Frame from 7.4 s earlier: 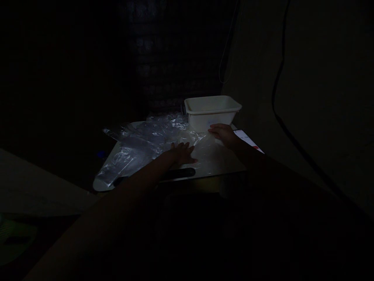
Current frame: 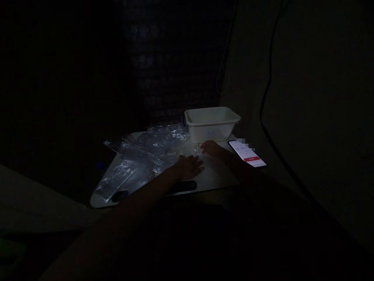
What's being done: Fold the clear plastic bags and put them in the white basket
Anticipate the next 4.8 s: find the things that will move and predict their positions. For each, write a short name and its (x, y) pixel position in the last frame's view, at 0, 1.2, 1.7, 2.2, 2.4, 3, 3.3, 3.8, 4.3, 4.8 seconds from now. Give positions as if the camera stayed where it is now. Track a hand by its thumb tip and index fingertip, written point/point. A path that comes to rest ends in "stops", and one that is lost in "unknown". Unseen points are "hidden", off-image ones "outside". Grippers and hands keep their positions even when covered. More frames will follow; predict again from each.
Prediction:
clear plastic bag: (198, 158) (196, 156) (198, 158) (205, 163) (204, 164) (203, 159) (200, 150) (200, 155) (200, 159) (200, 159)
left hand: (204, 170)/(204, 163) (206, 175)/(204, 164) (205, 174)/(204, 164) (192, 182)/(200, 163) (186, 201)/(197, 170) (196, 156)/(199, 160) (188, 162)/(188, 163) (189, 160)/(186, 165) (187, 166)/(186, 168) (187, 170)/(187, 167)

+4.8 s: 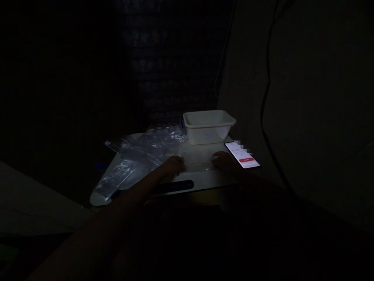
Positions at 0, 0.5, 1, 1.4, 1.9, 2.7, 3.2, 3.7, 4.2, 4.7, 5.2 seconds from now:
clear plastic bag: (198, 160) (202, 160) (204, 160) (203, 161) (201, 162) (200, 160) (201, 160) (204, 161) (203, 159) (210, 161) (195, 157)
left hand: (184, 170)/(185, 167) (194, 162)/(192, 154) (197, 168)/(193, 159) (197, 168)/(196, 159) (198, 169)/(192, 159) (201, 166)/(196, 157) (201, 167)/(192, 156) (200, 167)/(198, 158) (207, 174)/(205, 176) (206, 161)/(206, 165) (181, 147)/(187, 149)
right hand: (215, 161)/(212, 158) (217, 162)/(214, 155) (217, 159)/(214, 150) (192, 164)/(190, 156) (206, 166)/(205, 158) (200, 161)/(198, 155) (211, 164)/(206, 158) unknown

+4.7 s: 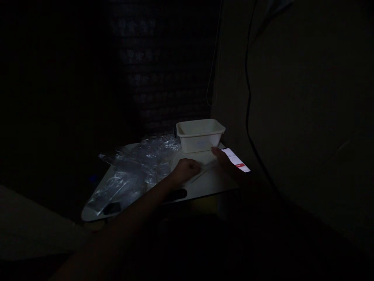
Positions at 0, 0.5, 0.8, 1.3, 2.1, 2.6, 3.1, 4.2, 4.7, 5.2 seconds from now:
clear plastic bag: (203, 169) (188, 166) (189, 167) (188, 166) (187, 165) (188, 167) (194, 165) (191, 169) (194, 168) (194, 168)
left hand: (199, 169)/(199, 173) (175, 157)/(180, 158) (182, 164)/(183, 165) (180, 164)/(183, 164) (176, 164)/(179, 163) (175, 166)/(178, 163) unknown
right hand: (214, 150)/(208, 149) (205, 151)/(194, 159) (202, 163)/(196, 164) (203, 162)/(199, 163) (203, 163)/(199, 161) (206, 163)/(201, 160) (211, 159)/(206, 152) (191, 173)/(190, 164) unknown

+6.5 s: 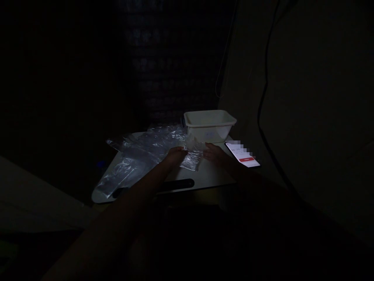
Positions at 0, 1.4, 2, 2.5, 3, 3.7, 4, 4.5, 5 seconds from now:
clear plastic bag: (193, 155) (196, 156) (199, 159) (195, 162) (195, 164) (195, 164) (193, 158) hidden hidden
left hand: (188, 153)/(188, 153) (186, 155)/(191, 152) (193, 160)/(193, 154) (196, 170)/(195, 158) (196, 170)/(194, 160) (197, 169)/(193, 160) (194, 164)/(193, 156) (195, 165)/(195, 157) (194, 165)/(195, 157)
right hand: (204, 144)/(199, 145) (204, 154)/(199, 151) (204, 151)/(200, 149) (192, 166)/(191, 158) (192, 168)/(192, 160) (197, 161)/(193, 158) (195, 155)/(191, 153) (191, 161)/(187, 156) (191, 161)/(186, 157)

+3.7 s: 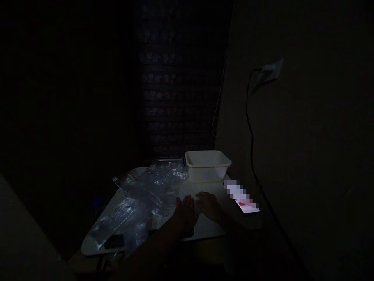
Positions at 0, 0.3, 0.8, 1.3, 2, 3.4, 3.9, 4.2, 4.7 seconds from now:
clear plastic bag: (196, 205) (194, 198) hidden hidden hidden (195, 203) (195, 203) (194, 203) (195, 198)
left hand: (198, 212)/(194, 201) (195, 206)/(194, 196) (196, 206)/(196, 197) (195, 207)/(196, 197) (195, 206)/(195, 197) (191, 203)/(190, 196) (188, 196)/(189, 199) (187, 199)/(187, 199) (190, 196)/(191, 195)
right hand: (198, 202)/(194, 198) (196, 195)/(192, 193) (192, 202)/(188, 196) (192, 202)/(187, 197) (193, 201)/(188, 197) (200, 197)/(196, 196) (201, 193)/(201, 196) (200, 194)/(199, 195) (198, 190)/(197, 191)

